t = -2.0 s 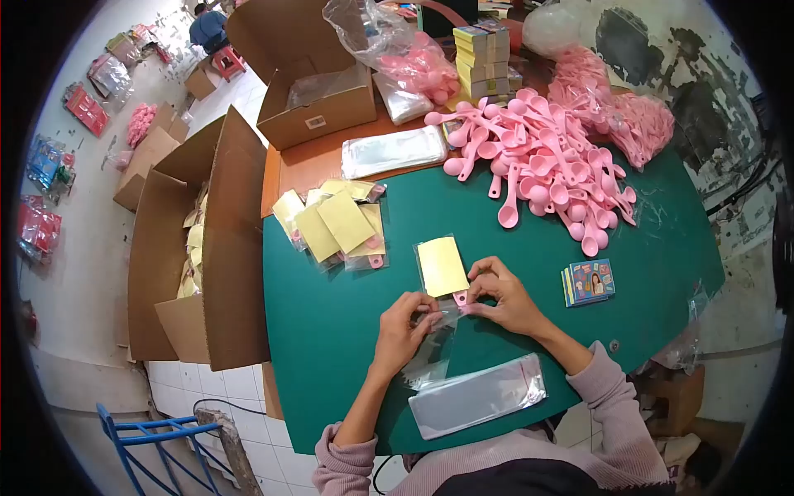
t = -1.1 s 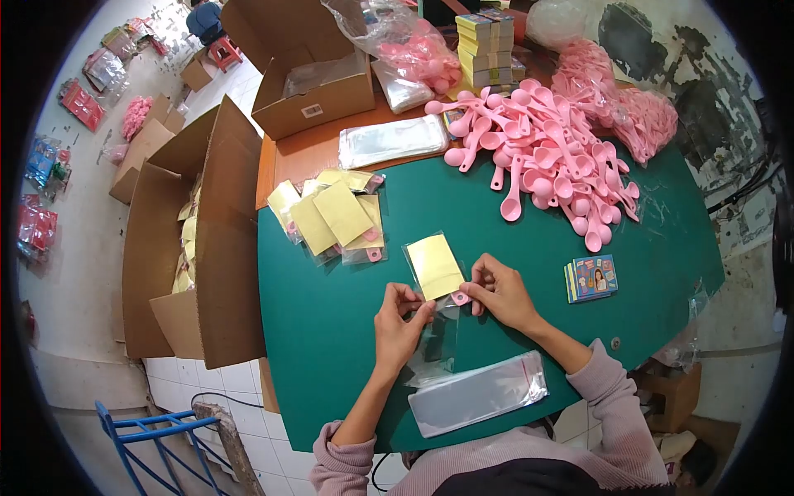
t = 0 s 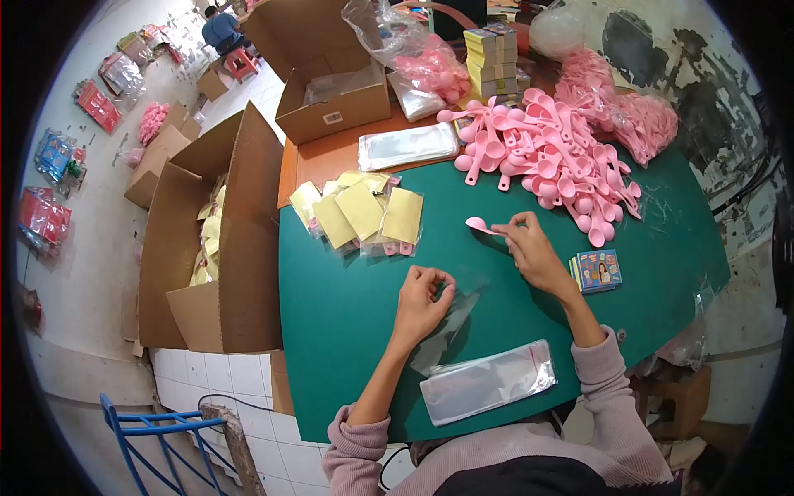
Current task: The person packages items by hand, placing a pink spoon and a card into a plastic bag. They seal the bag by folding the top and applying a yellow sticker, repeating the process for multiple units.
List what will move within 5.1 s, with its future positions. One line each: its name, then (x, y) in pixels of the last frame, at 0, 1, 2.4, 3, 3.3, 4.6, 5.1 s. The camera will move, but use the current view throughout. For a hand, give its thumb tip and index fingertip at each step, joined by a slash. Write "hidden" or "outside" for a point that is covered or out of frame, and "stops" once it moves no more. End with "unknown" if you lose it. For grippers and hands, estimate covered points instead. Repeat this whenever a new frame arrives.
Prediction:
clear plastic bag: (445, 325) (446, 322) (444, 298) (455, 318) (450, 330) (451, 260) (453, 266)
pink plastic spoon: (489, 229) (489, 255) (428, 320) (435, 330) (442, 338) hidden hidden
picture card with yellow back: (598, 269) (598, 269) (598, 269) (489, 297) (474, 309) (451, 247) (452, 255)
left hand: (444, 292)/(441, 267) (455, 281)/(460, 270) (445, 263)/(464, 273) (468, 281)/(479, 282) (473, 301)/(458, 255) (432, 297)/(423, 280) (442, 303)/(427, 267)
right hand: (507, 240)/(499, 222) (506, 236)/(520, 224) (615, 260)/(623, 254) (503, 286)/(502, 274) (474, 314)/(484, 298) (455, 323)/(455, 307) (459, 331)/(460, 322)

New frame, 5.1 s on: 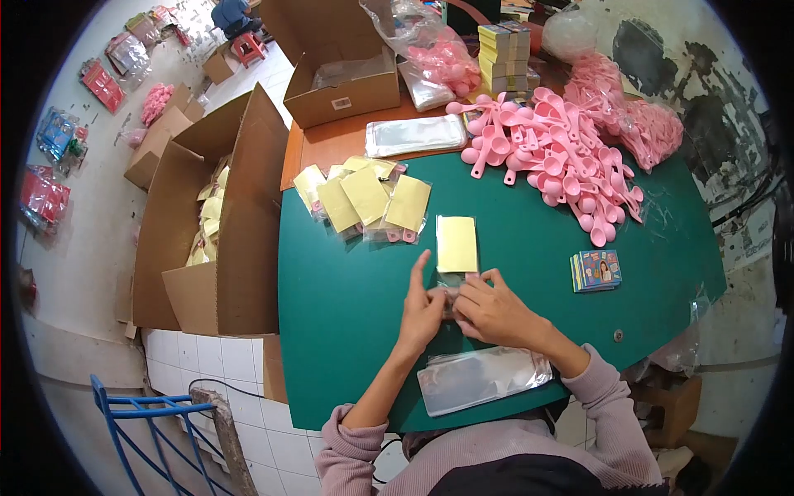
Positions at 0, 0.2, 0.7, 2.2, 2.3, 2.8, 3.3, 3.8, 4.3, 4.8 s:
clear plastic bag: (457, 255) (461, 259) (470, 250) (456, 252) (452, 253) (373, 167) stops
pink plastic spoon: hidden (472, 273) (485, 258) (480, 276) (476, 276) hidden hidden hidden hidden hidden
picture card with yellow back: (457, 244) (459, 241) (466, 231) (455, 247) (451, 247) (370, 164) stops
heap of pink plastic spoons: (557, 156) (557, 156) (557, 156) (557, 156) (557, 156) (563, 152) (565, 176) stops
clear plastic bag: hidden hidden hidden hidden hidden (490, 375) (490, 375) (490, 375) (474, 345) (447, 324)
pink plastic spoon: hidden hidden hidden hidden hidden hidden hidden (472, 261) (472, 267) (491, 277)
left hand: (444, 292)/(430, 256) (439, 286)/(442, 262) (455, 275)/(465, 277) (451, 285)/(445, 277) (449, 285)/(444, 265) (354, 241)/(343, 219) (494, 352)/(493, 333) (487, 349)/(490, 340) (476, 325)/(469, 315) (451, 292)/(442, 277)
right hand: (460, 321)/(461, 311) (526, 316)/(531, 305) (526, 279)/(534, 232) (485, 270)/(479, 244) (480, 271)/(472, 253) (482, 157)/(494, 126) (495, 251)/(509, 221) (494, 269)/(504, 250) (496, 273)/(501, 258) (523, 263)/(519, 258)

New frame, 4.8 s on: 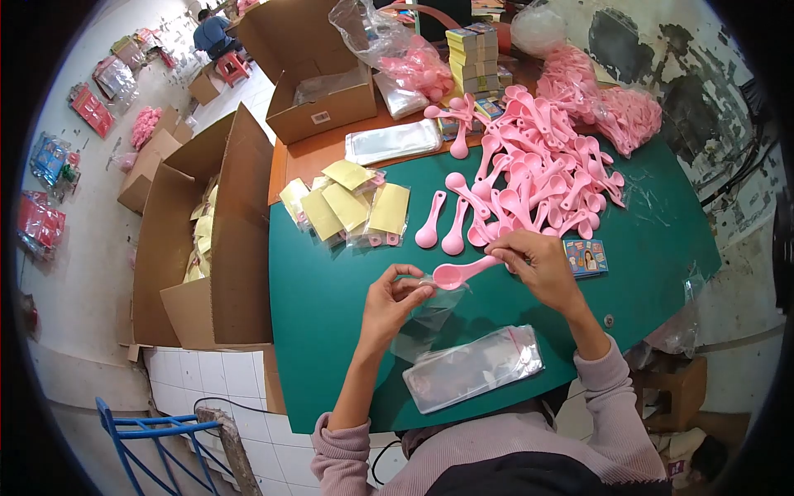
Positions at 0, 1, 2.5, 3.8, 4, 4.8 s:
clear plastic bag: (429, 320) (458, 282) (443, 297) (423, 274) (406, 285) (424, 259)
pink plastic spoon: (466, 270) (446, 294) (441, 299) (431, 303) (430, 303) hidden
picture card with yellow back: (587, 257) (587, 257) (455, 296) (414, 263) (400, 273) (423, 248)
left hand: (430, 289)/(421, 275) (444, 253)/(463, 255) (458, 283)/(465, 260) (420, 294)/(439, 291) (408, 297)/(424, 292) (400, 299)/(401, 278)
right hand: (497, 254)/(493, 250) (564, 230)/(557, 221) (477, 286)/(484, 270) (437, 294)/(437, 267) (432, 316)/(421, 270) (424, 325)/(425, 312)

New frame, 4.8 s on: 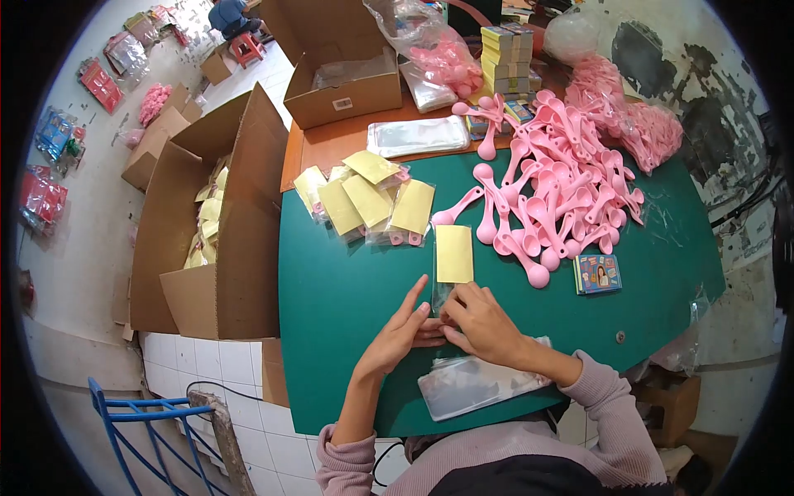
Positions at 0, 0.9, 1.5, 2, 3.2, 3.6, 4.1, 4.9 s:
clear plastic bag: (453, 265) (459, 270) (462, 273) (459, 263) (353, 180) stops
picture card with yellow back: (454, 254) (457, 252) (459, 255) (458, 257) (352, 177) stops
clear plastic bag: hidden hidden (490, 379) (490, 379) (490, 379) (493, 377) (477, 328) (452, 330)
pink plastic spoon: (457, 208) (457, 208) (457, 208) (457, 208) (457, 204) (505, 218) (516, 265) (511, 268)
left hand: (423, 304)/(422, 281) (441, 304)/(453, 309) (453, 315)/(447, 300) (445, 303)/(441, 303) (487, 347)/(480, 315) (498, 352)/(493, 341) (468, 308)/(465, 302) (464, 298)/(464, 283)
right hand: (445, 332)/(448, 319) (650, 206)/(653, 192) (482, 303)/(488, 291) (479, 291)/(484, 293) (477, 198)/(470, 192) (536, 227)/(524, 204) (534, 249)/(536, 231) (530, 253)/(532, 238)

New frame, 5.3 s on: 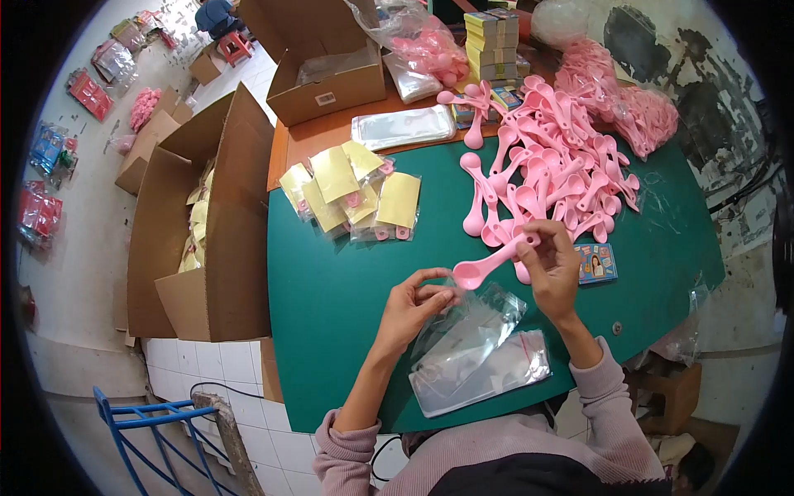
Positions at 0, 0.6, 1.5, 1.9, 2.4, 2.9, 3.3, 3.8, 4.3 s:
clear plastic bag: (447, 322) (454, 320) (431, 274) (435, 280) (423, 274) (436, 297) (449, 239) (457, 226) (447, 239)
pink plastic spoon: (493, 260) (470, 295) (405, 297) (407, 300) (398, 293) (424, 301) (434, 247) hidden hidden
picture card with yellow back: (595, 262) (595, 262) (598, 262) (515, 221) (455, 243) (441, 293) (440, 234) (444, 207) (444, 226)
left hand: (449, 291)/(449, 272) (457, 283)/(463, 264) (430, 243)/(447, 247) (436, 248)/(449, 249) (419, 240)/(428, 243) (450, 259)/(439, 224) (393, 257)/(395, 234) (419, 235)/(442, 240) (435, 279)/(434, 259)
right hand: (518, 246)/(522, 230) (481, 270)/(485, 248) (615, 264)/(625, 261) (539, 221)/(539, 206) (476, 227)/(477, 219) (460, 268)/(464, 260) (465, 235)/(479, 232) (460, 227)/(467, 217) (458, 256)/(460, 228)

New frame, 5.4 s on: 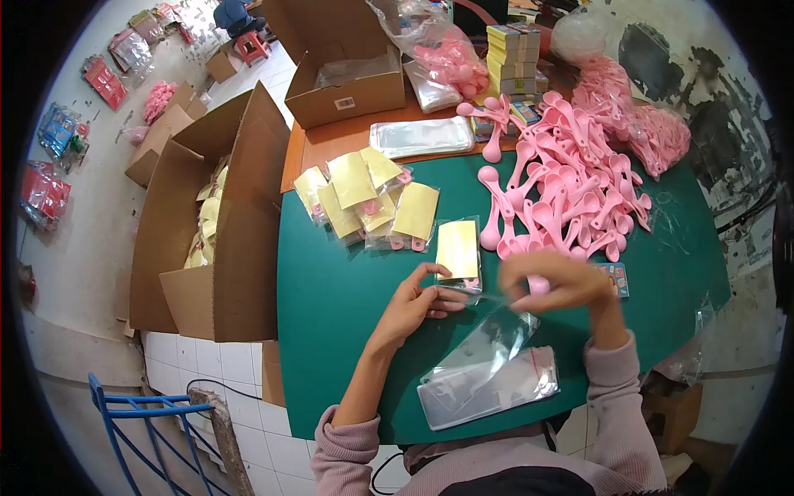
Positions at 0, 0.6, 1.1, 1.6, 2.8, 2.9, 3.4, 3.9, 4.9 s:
clear plastic bag: (459, 258) (463, 258) (463, 247) (467, 247) (413, 181) stops
picture card with yellow back: (458, 249) (461, 246) (461, 243) (466, 243) (412, 178) stops
clear plastic bag: (484, 353) (484, 353) (484, 353) (484, 353) (483, 342) (478, 344) (468, 334) (468, 334) (481, 319)
pink plastic spoon: hidden hidden hidden hidden (537, 271) (521, 269) (511, 263) (485, 293) (454, 328)
left hand: (436, 290)/(447, 273) (439, 288)/(454, 290) (446, 293)/(446, 284) (452, 275)/(442, 272) (479, 324)/(488, 309) (473, 320)/(479, 306) (465, 305)/(460, 288) (469, 297)/(468, 276) (480, 285)/(492, 290)
right hand: (518, 313)/(518, 298) (497, 304)/(485, 260) (483, 278)/(486, 273) (486, 273)/(491, 265) (538, 246)/(537, 223) (537, 247)/(535, 228) (532, 249)/(531, 238) (510, 268)/(506, 255) (633, 275)/(640, 274)

